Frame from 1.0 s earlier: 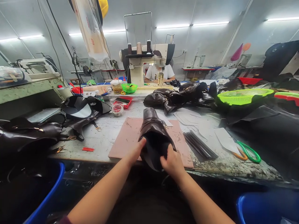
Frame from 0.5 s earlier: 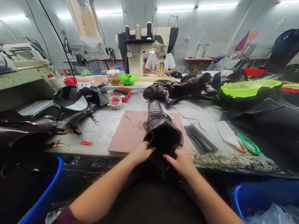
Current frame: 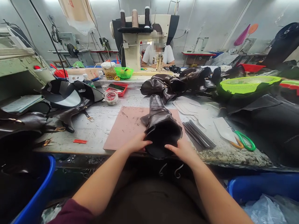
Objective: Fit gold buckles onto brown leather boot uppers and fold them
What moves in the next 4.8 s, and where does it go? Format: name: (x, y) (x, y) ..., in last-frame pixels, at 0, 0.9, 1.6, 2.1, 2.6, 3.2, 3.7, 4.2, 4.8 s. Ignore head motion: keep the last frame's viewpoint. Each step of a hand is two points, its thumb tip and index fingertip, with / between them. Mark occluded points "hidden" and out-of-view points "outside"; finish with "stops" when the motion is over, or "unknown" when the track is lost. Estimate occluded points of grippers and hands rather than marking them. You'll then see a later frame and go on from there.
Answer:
brown leather boot upper with gold buckle: (161, 124) (162, 123) (162, 124) (150, 123) (150, 123) (147, 127) (147, 114) (159, 130) (161, 130)
left hand: (151, 142)/(151, 143) (160, 157)/(158, 152) (166, 157)/(172, 148) (134, 148)/(138, 147) (145, 140)/(146, 134) (147, 167)/(149, 152) (151, 137)/(155, 136) (150, 156)/(153, 149) (156, 152)/(159, 146)
right hand: (166, 145)/(170, 146) (166, 147)/(166, 136) (176, 134)/(173, 132) (148, 128)/(148, 118) (150, 135)/(146, 125) (155, 153)/(149, 147) (137, 139)/(135, 123) (160, 141)/(154, 134) (159, 153)/(157, 136)

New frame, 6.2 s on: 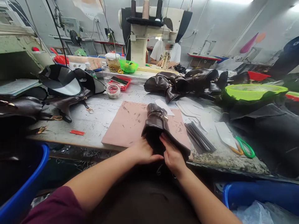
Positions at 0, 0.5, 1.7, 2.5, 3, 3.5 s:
brown leather boot upper with gold buckle: (158, 128) (158, 128) (160, 126) (157, 119) stops
left hand: (161, 161)/(159, 146) (150, 139)/(149, 140) (161, 177)/(164, 149) (164, 140)/(165, 138) (164, 145)/(167, 139) (159, 159)/(162, 148)
right hand: (165, 149)/(158, 136) (162, 157)/(157, 150) (172, 140)/(163, 132) (171, 137)/(169, 138) (171, 145)/(166, 144) (175, 153)/(165, 149)

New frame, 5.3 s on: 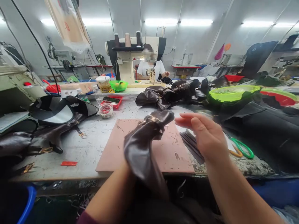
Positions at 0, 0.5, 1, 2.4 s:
brown leather boot upper with gold buckle: hidden hidden (179, 165) (154, 214)
right hand: (184, 125)/(172, 123) (176, 131)/(179, 125) (187, 117)/(180, 114) outside/(182, 221)

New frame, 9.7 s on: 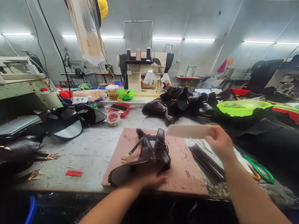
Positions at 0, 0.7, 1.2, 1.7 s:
brown leather boot upper with loose strap: (143, 159) (145, 155) (147, 154) (160, 148)
white stiffener insert: (189, 131) (181, 166) (195, 167) (161, 169)
left hand: (165, 179)/(167, 163) (165, 177)/(168, 161) (169, 187)/(166, 172) (170, 204)/(163, 174)
right hand: (203, 135)/(201, 130) (185, 159)/(179, 152) (200, 162)/(196, 160) (164, 164)/(156, 153)

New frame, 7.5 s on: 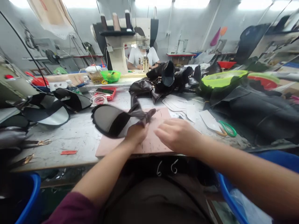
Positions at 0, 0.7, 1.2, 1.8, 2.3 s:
brown leather boot upper with loose strap: hidden (134, 126) (139, 128) (150, 131) (149, 134)
right hand: (158, 134)/(158, 136) (155, 136)/(151, 124) (148, 138)/(148, 125) (174, 119)/(171, 119) (181, 114)/(179, 116)

